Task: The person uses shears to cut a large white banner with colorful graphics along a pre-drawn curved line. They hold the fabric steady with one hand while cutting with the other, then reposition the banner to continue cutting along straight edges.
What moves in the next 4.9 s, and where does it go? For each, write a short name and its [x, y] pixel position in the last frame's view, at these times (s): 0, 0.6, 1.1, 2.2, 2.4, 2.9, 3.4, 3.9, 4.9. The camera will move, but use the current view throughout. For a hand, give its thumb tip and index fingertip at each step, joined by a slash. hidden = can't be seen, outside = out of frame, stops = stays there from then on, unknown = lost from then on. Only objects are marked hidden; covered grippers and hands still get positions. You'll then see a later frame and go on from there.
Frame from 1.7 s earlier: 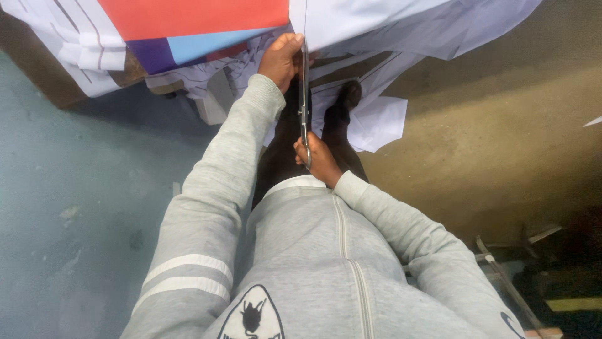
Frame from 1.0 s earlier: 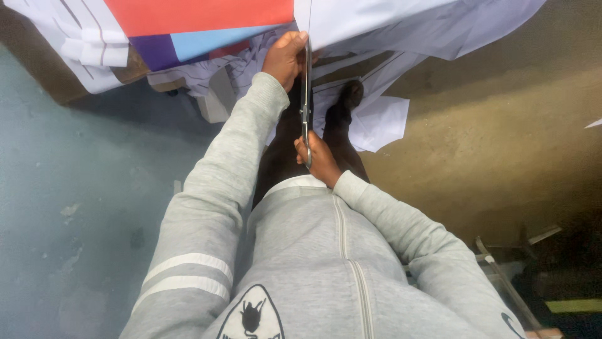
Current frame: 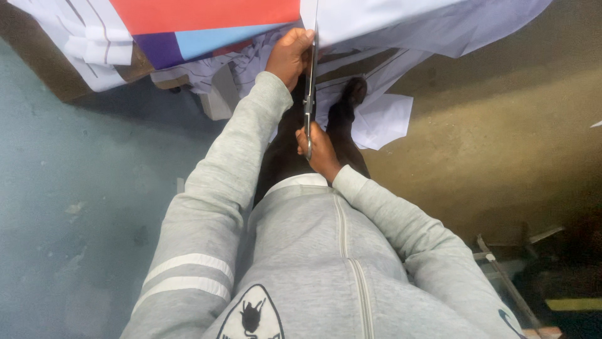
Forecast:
large metal shears: [309, 100] [310, 96] [311, 82] [312, 65] [312, 61] [314, 44] [315, 21] [317, 16] outside
left hand: [311, 32]/[311, 44] [312, 34]/[311, 44] [313, 34]/[309, 46] [308, 32]/[307, 41] [306, 31]/[306, 40] [307, 29]/[306, 37] [306, 28]/[306, 39] [305, 30]/[310, 41] [304, 23]/[306, 44]
right hand: [297, 133]/[302, 138] [298, 128]/[301, 133] [299, 116]/[302, 120] [300, 97]/[303, 104] [300, 94]/[303, 103] [301, 80]/[305, 88] [303, 58]/[305, 66] [302, 54]/[303, 55] [305, 24]/[308, 31]

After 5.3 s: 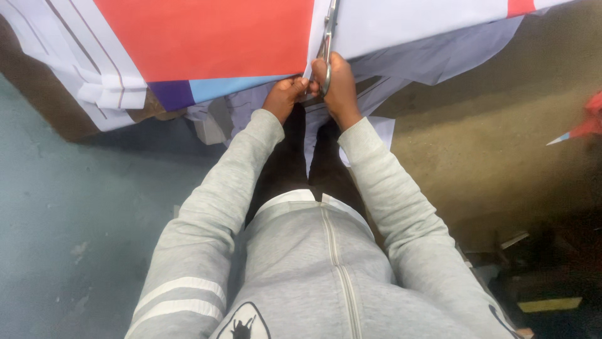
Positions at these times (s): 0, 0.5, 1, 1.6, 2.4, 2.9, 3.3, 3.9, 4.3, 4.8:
large metal shears: [329, 31] [331, 18] outside outside outside outside outside outside outside outside
left hand: [308, 80]/[314, 92] [306, 79]/[315, 81] [305, 79]/[313, 77] [305, 86]/[304, 94] outside outside outside outside stops
right hand: [315, 66]/[318, 71] [319, 53]/[323, 61] [321, 35]/[324, 41] [322, 7]/[329, 13] outside outside outside outside outside outside

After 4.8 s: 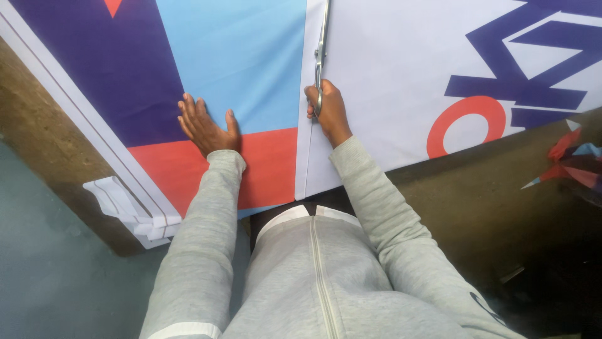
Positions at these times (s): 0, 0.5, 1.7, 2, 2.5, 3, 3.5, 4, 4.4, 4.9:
large metal shears: [320, 56] [321, 43] [326, 1] outside outside outside outside outside outside outside
right hand: [305, 91]/[308, 96] [307, 80]/[310, 86] [314, 42]/[323, 45] [318, 12]/[327, 17] outside outside outside outside outside outside

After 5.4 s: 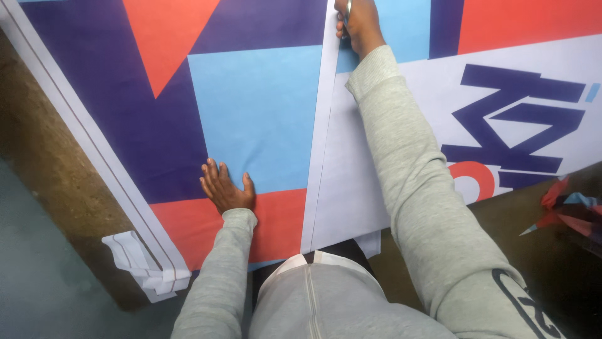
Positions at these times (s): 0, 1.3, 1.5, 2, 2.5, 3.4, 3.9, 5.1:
large metal shears: [347, 8] [312, 288] [317, 276] [303, 261] [302, 261] [301, 260] [303, 253] [305, 235]
left hand: [244, 174]/[223, 164] [277, 238]/[276, 232] [298, 262]/[303, 249] [300, 263]/[306, 252] [297, 262]/[308, 251] [298, 266]/[308, 252] stops
right hand: [341, 12]/[344, 9] [310, 321]/[312, 321] [319, 306]/[324, 305] [293, 288]/[295, 288] [293, 286]/[296, 289] [293, 288]/[295, 290] [295, 279]/[297, 282] [296, 258]/[298, 261]

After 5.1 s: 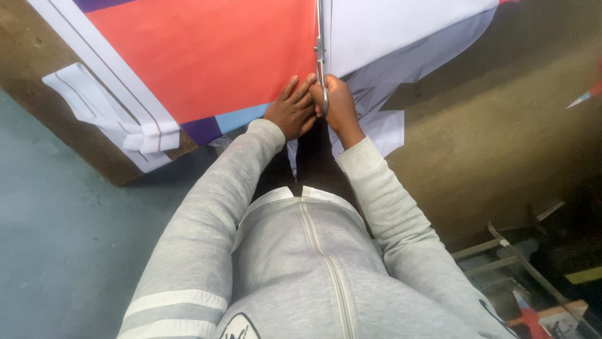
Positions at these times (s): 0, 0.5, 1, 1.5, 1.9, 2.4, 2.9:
large metal shears: [320, 50] [318, 31] [315, 7] outside outside outside outside
left hand: [319, 117]/[326, 98] [319, 118]/[320, 102] [315, 119]/[315, 102] [314, 119]/[311, 108] stops
right hand: [311, 88]/[314, 95] [312, 74]/[313, 78] [311, 55]/[318, 61] [310, 28]/[318, 33] [309, 18]/[318, 23] outside/[317, 1] outside/[315, 2]

